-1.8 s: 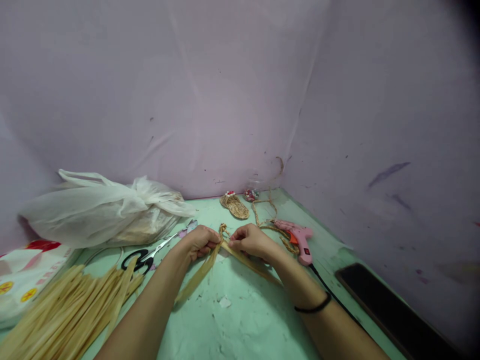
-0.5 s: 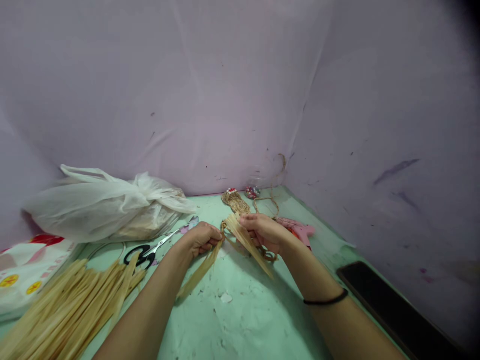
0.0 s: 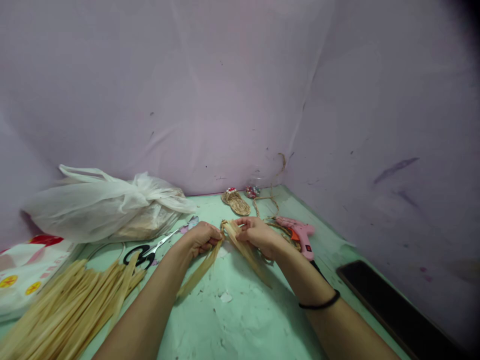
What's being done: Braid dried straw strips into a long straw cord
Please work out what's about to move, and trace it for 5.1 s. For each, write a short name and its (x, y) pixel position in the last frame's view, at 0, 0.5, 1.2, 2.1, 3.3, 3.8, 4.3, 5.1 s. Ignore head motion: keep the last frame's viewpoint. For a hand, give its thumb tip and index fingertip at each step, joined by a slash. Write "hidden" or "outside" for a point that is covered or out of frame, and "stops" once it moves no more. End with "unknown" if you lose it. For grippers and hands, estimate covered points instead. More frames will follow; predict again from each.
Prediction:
short dried straw strip: (247, 253) (238, 253) (239, 255) (237, 254) (334, 216) (230, 242) (201, 229) hidden
right hand: (239, 241)/(232, 228) (228, 232)/(232, 230) (230, 231)/(231, 231) (231, 229)/(231, 230) (311, 162)/(310, 166) (214, 216)/(222, 219) (171, 199)/(170, 212) (224, 236)/(223, 244)

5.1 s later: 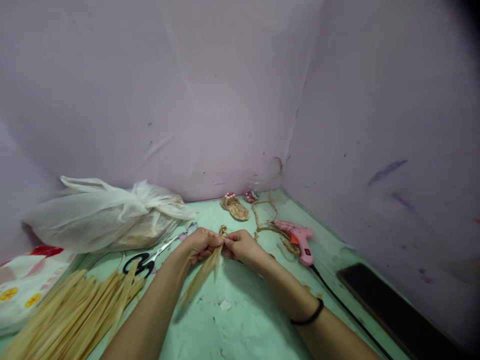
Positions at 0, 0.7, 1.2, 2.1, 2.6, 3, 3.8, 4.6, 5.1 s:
left hand: (226, 241)/(219, 245) (217, 249)/(216, 253) (237, 262)/(235, 260) (220, 248)/(220, 250) (221, 249)/(221, 250) (222, 248)/(218, 250) (220, 244)/(215, 247) unknown
right hand: (223, 242)/(222, 250) (224, 244)/(226, 250) (226, 245)/(230, 246) (230, 249)/(228, 252) (233, 251)/(232, 253) (223, 253)/(226, 256) (223, 244)/(222, 246) (225, 246)/(228, 247) (226, 244)/(231, 248)

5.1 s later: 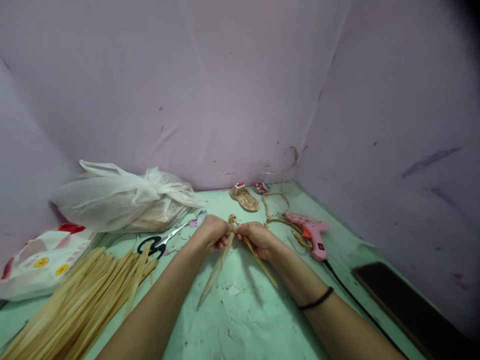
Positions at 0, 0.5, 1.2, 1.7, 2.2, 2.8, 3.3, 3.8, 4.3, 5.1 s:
left hand: (230, 228)/(233, 231) (231, 241)/(231, 241) (232, 237)/(227, 238) (231, 242)/(229, 245) unknown
right hand: (235, 233)/(239, 237) (238, 239)/(235, 240) (236, 231)/(238, 237) (234, 238)/(235, 243) (238, 241)/(235, 240) (235, 239)/(235, 240) (242, 243)/(241, 242) (230, 261)/(228, 263) (230, 240)/(232, 244) (235, 242)/(236, 244)

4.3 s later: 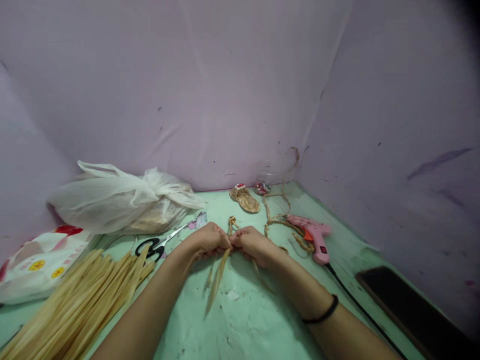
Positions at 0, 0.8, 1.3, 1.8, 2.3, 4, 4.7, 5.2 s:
long dried straw strip: hidden hidden hidden hidden hidden hidden (87, 304) (281, 279)
left hand: (229, 247)/(227, 250) (227, 234)/(229, 239) (238, 241)/(237, 246) (230, 250)/(229, 248) (228, 246)/(225, 247) unknown
right hand: (230, 243)/(232, 246) (235, 245)/(236, 247) (237, 245)/(235, 244) (241, 248)/(238, 249) (237, 253)/(237, 253) (140, 261)/(141, 263) (95, 245)/(110, 246) (235, 233)/(242, 234)

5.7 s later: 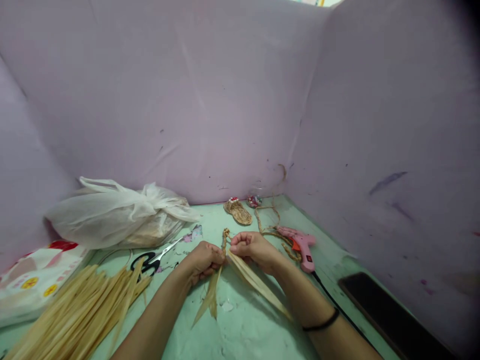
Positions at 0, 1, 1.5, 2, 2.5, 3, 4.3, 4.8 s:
long dried straw strip: (259, 285) (254, 303) (244, 297) (241, 301) (249, 297) (252, 295) (210, 301) (208, 311)
right hand: (230, 252)/(234, 247) (229, 262)/(228, 262) (228, 262)/(228, 263) (229, 261)/(227, 262) (229, 261)/(229, 263) (230, 259)/(227, 262) (224, 253)/(229, 253) (230, 263)/(228, 262)

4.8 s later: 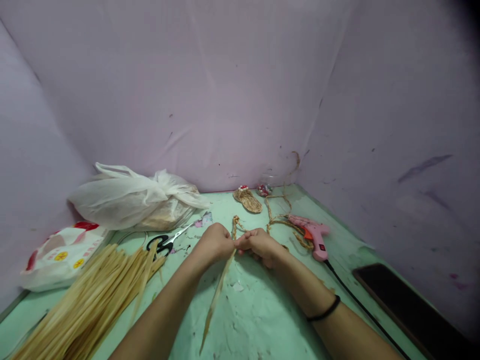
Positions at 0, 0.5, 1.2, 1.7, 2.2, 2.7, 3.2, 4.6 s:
long dried straw strip: (219, 290) (229, 294) hidden hidden hidden hidden hidden hidden
left hand: (233, 250)/(230, 253) (234, 237)/(235, 239) (234, 247)/(233, 251) (235, 246)/(232, 249) (239, 249)/(235, 252) (233, 256)/(232, 261) (251, 267)/(249, 266) (234, 253)/(232, 251)
right hand: (240, 247)/(238, 247) (244, 246)/(244, 246) (244, 245)/(237, 246) (236, 257)/(234, 259) (243, 240)/(244, 245) (241, 248)/(243, 254) (242, 250)/(240, 249) (230, 267)/(230, 266)

